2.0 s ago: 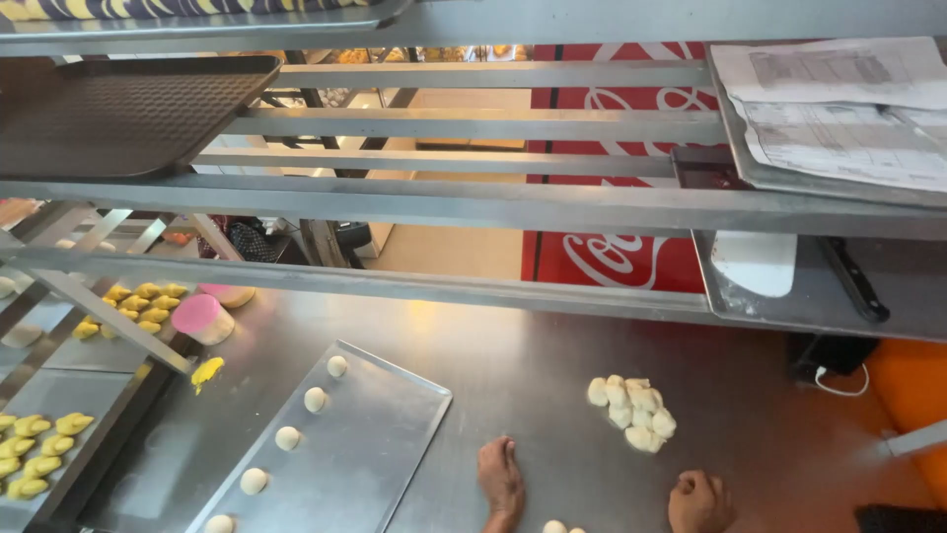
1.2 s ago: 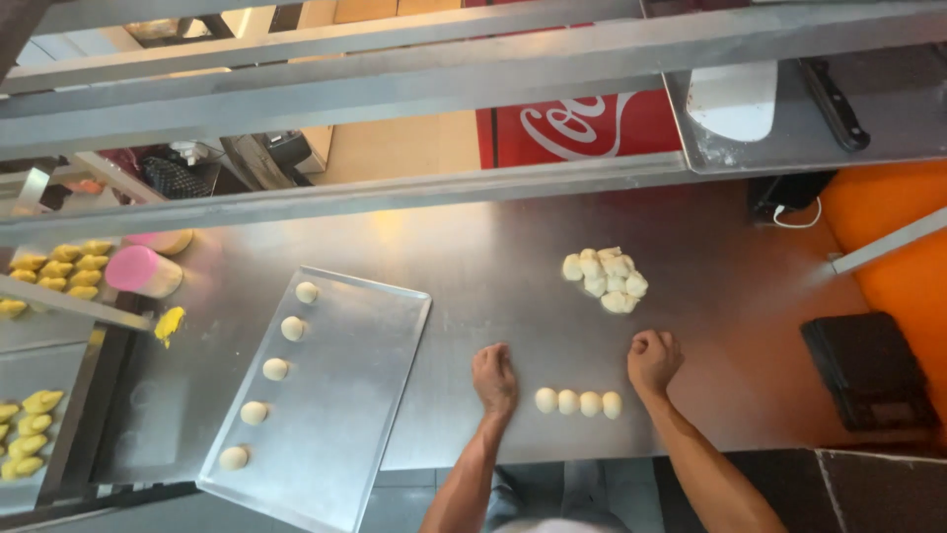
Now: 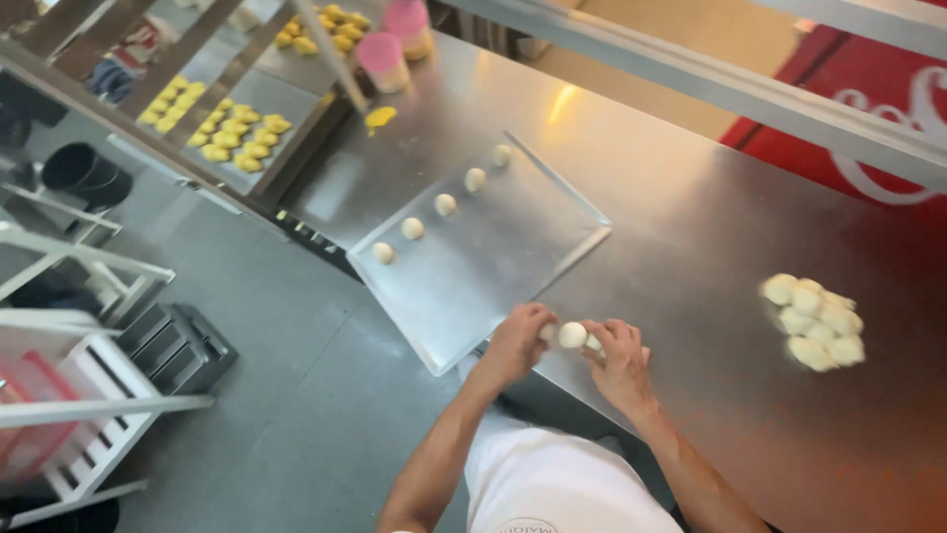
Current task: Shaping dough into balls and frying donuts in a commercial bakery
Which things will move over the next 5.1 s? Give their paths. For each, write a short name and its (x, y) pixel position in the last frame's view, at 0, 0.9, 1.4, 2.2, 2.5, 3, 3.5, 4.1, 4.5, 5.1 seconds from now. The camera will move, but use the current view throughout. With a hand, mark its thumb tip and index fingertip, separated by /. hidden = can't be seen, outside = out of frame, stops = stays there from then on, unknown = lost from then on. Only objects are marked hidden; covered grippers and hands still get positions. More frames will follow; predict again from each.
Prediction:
dough ball: (547, 333) (441, 263) stops
dough ball: (571, 335) (469, 237) stops
dough ball: (593, 341) (531, 254) (501, 213) (509, 215) stops
dough ball: hidden hidden (614, 337) (614, 337) (614, 337) (614, 337) (614, 337) (614, 337) (709, 405) (707, 410)
dough ball: hidden hidden hidden hidden hidden hidden (728, 409) (684, 335) (681, 337) hidden
dough ball: hidden hidden hidden hidden hidden (813, 352) (837, 428) (807, 500) (809, 488) (851, 487)
left hand: (546, 347)/(556, 323) (433, 261)/(430, 249) (482, 228)/(482, 202) (392, 281)/(382, 255) (441, 273)/(434, 233) (600, 298)/(603, 265) (732, 435)/(739, 412) (684, 340)/(693, 335) (719, 421)/(736, 402) (701, 354)/(709, 338)
right hand: (584, 351)/(582, 330) (466, 245)/(458, 226) (503, 217)/(497, 196) (529, 204)/(524, 170) (629, 266)/(649, 246) (811, 403)/(829, 393) (836, 423)/(843, 434) (802, 490)/(828, 496) (799, 479)/(817, 473) (847, 484)/(870, 478)

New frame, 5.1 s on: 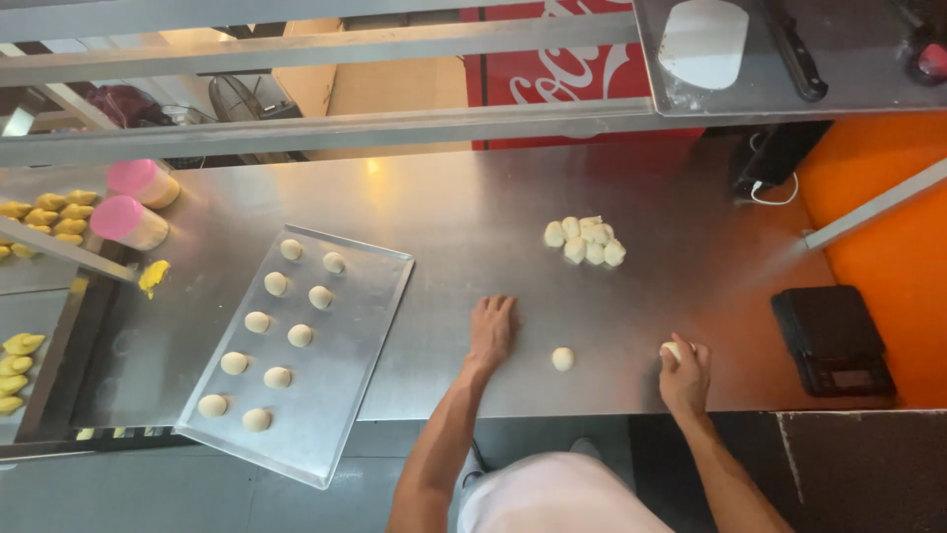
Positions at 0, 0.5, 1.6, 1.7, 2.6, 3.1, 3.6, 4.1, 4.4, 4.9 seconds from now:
left hand: (517, 320)/(516, 305) (486, 326)/(492, 305) (530, 276)/(525, 283) (533, 272)/(531, 277) (524, 277)/(518, 284) (495, 297)/(496, 270) (466, 475)/(452, 488) (434, 511)/(460, 514) (440, 323)/(441, 322) (505, 300)/(497, 310)
right hand: (665, 350)/(675, 336) (637, 317)/(645, 301) (634, 285)/(634, 277) (639, 280)/(639, 273) (639, 290)/(634, 284) (639, 278)/(636, 272) (649, 283)/(644, 277) (650, 292)/(646, 284) (689, 342)/(681, 330) (648, 315)/(645, 311)

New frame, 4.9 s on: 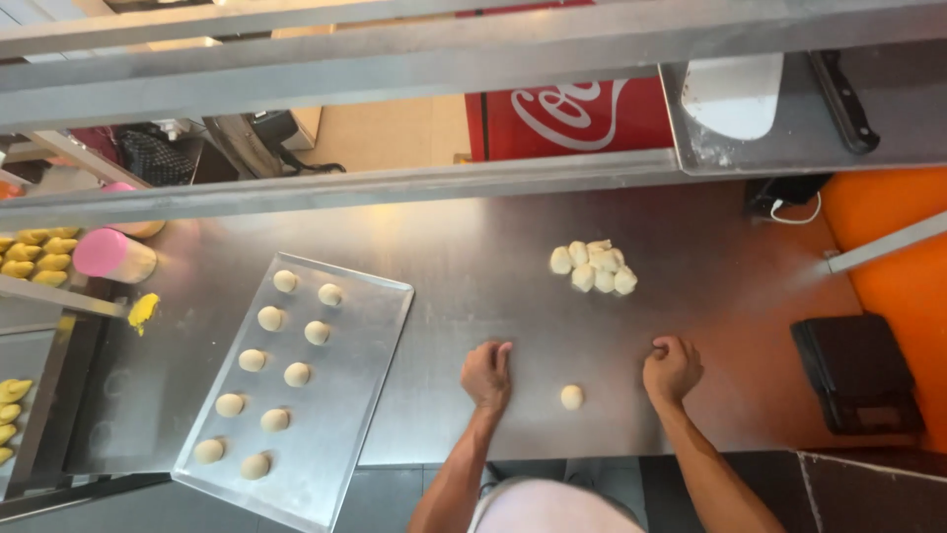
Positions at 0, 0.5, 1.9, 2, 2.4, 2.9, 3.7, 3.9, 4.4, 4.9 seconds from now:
dough ball: hidden hidden hidden hidden (505, 385) (522, 392) (551, 402) stops
dough ball: hidden hidden hidden hidden (627, 366) (595, 399) stops
dough ball: hidden hidden hidden hidden hidden (581, 285) (532, 336) (444, 416) hidden hidden
dough ball: hidden hidden hidden hidden hidden (623, 288) (656, 351) (685, 418) hidden hidden
left hand: (509, 343)/(500, 352) (506, 323)/(495, 336) (468, 347)/(470, 343) (486, 339)/(490, 334) (512, 402)/(511, 394) (567, 421)/(572, 395) (533, 359)/(544, 331) (453, 424)/(470, 402) (500, 343)/(502, 340) (525, 345)/(511, 350)
right hand: (661, 351)/(658, 347) (643, 333)/(633, 327) (639, 345)/(635, 341) (619, 339)/(613, 339) (616, 375)/(628, 354) (597, 413)/(590, 384) (652, 349)/(659, 333) (668, 422)/(669, 399) (670, 330)/(674, 326) (679, 342)/(682, 337)

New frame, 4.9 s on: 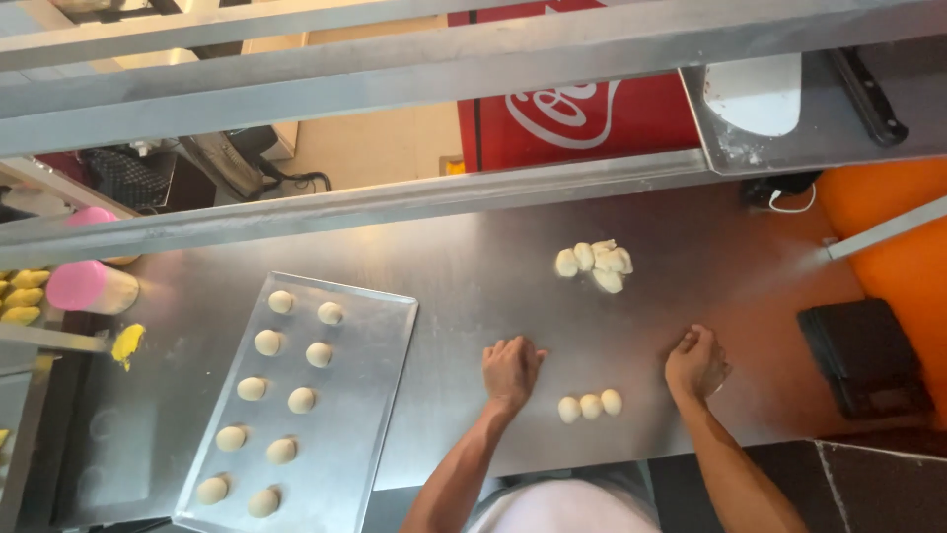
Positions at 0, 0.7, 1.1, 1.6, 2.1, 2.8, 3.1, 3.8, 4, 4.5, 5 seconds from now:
left hand: (543, 351)/(529, 357) (478, 342)/(475, 338) (534, 315)/(517, 317) (563, 284)/(554, 295) (467, 329)/(462, 335) (517, 369)/(500, 381) (560, 326)/(553, 340) (522, 339)/(522, 340) (506, 379)/(503, 380) (531, 369)/(529, 367) (512, 363)/(511, 367)
right hand: (695, 337)/(697, 333) (728, 377)/(733, 360) (675, 299)/(665, 290) (680, 272)/(674, 265) (751, 374)/(744, 364) (704, 331)/(693, 327) (678, 295)/(667, 290) (696, 314)/(683, 310) (713, 338)/(705, 332) (655, 344)/(647, 341) (659, 345)/(654, 342)

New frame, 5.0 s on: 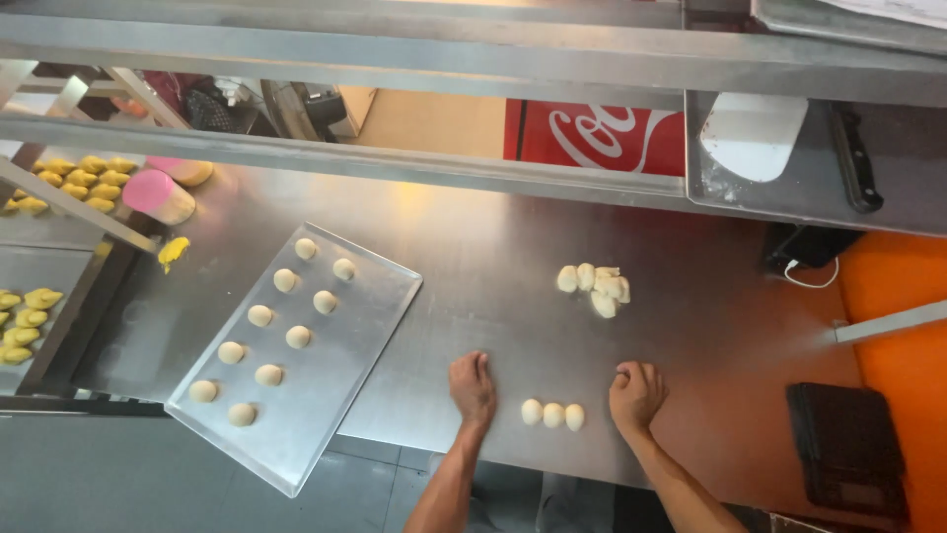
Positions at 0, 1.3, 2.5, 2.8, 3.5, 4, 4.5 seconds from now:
dough ball: (553, 415) (553, 415) (291, 393) (320, 375) (342, 339) (348, 307) (292, 347)
dough ball: (531, 412) (531, 412) (354, 392) (311, 387) (306, 386) stops
dough ball: (574, 416) (574, 416) (304, 386) (331, 370) (354, 325) (369, 295) (346, 314)
dough ball: hidden (506, 401) (288, 423) stops
dough ball: hidden (610, 413) hidden hidden hidden hidden (358, 279)
left hand: (479, 349)/(479, 354) (504, 409)/(515, 395) (277, 437)/(278, 416) (296, 401)/(288, 379) (322, 345)/(322, 335) (345, 317)/(344, 305) (244, 403)/(227, 370)
right hand: (625, 373)/(621, 369) (605, 424)/(604, 396) (293, 401)/(283, 384) (318, 378)/(304, 362) (351, 345)/(336, 327) (371, 302)/(361, 284) (358, 299)/(356, 267)

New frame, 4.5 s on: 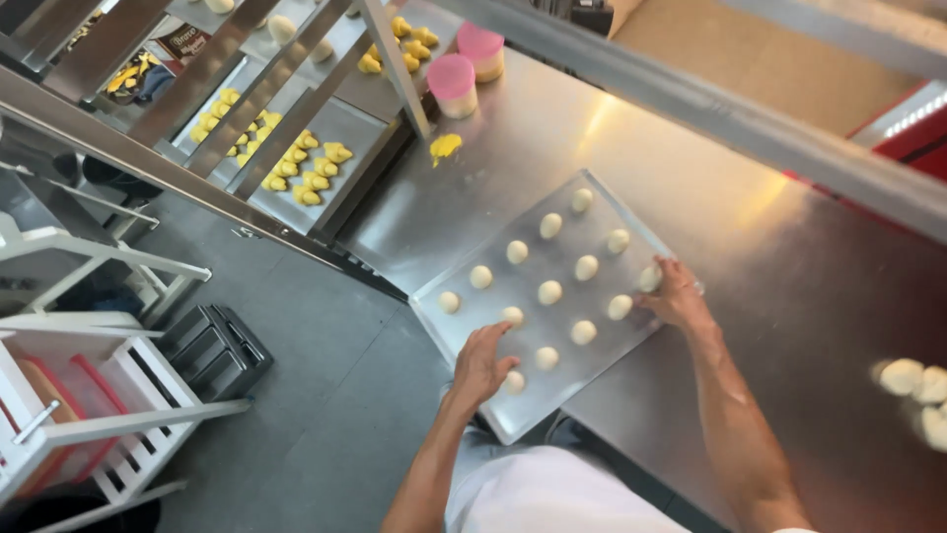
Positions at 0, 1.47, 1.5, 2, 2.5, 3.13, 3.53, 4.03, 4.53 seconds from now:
metal baking tray: (552, 301) (551, 348) (553, 356) (442, 423) (222, 430) (76, 237) (101, 204) (156, 123) hidden
dough ball: hidden (525, 426) (532, 438) (480, 521) (270, 522) (101, 298) (134, 242) (190, 157) hidden
dough ball: (512, 315) (539, 376) (544, 386) (456, 463) (238, 469) (63, 264) (102, 217) (176, 133) hidden
dough ball: (549, 292) (554, 331) (555, 340) (433, 410) (206, 421) (48, 226) (82, 191) (142, 112) hidden
dough ball: (586, 266) (567, 289) (564, 297) (410, 370) (161, 388) outside (31, 169) (109, 92) hidden
dough ball: (617, 240) (573, 253) (567, 260) (384, 337) (116, 364) outside outside (78, 77) hidden
dough ball: (583, 332) (599, 360) (601, 367) (471, 411) (197, 419) (2, 203) (33, 155) (77, 79) hidden
dough ball: (546, 357) (592, 399) (597, 405) (503, 440) (270, 429) (87, 220) (113, 173) (160, 94) hidden
dough ball: (618, 306) (615, 311) (613, 315) (451, 356) (178, 365) outside (19, 132) (80, 58) hidden
dough ball: (512, 381) (586, 446) (594, 456) (534, 482) (315, 462) (146, 242) (163, 188) hidden hidden
dough ball: (650, 277) (612, 284) (609, 289) (418, 343) (98, 372) outside outside outside hidden
left hand: (518, 364)/(511, 324) (444, 442)/(453, 401) (450, 462)/(460, 415) outside outside (39, 401)/(15, 376) (92, 331)/(71, 316) (153, 239)/(161, 217) (88, 354)/(90, 330)
right hand: (642, 299)/(653, 262) (609, 514)/(606, 479) (624, 521)/(618, 484) (586, 528)/(558, 490) (356, 483)/(333, 444) (205, 374)/(196, 348) (227, 353)/(220, 343) (197, 346)/(209, 351) (202, 391)/(197, 391)

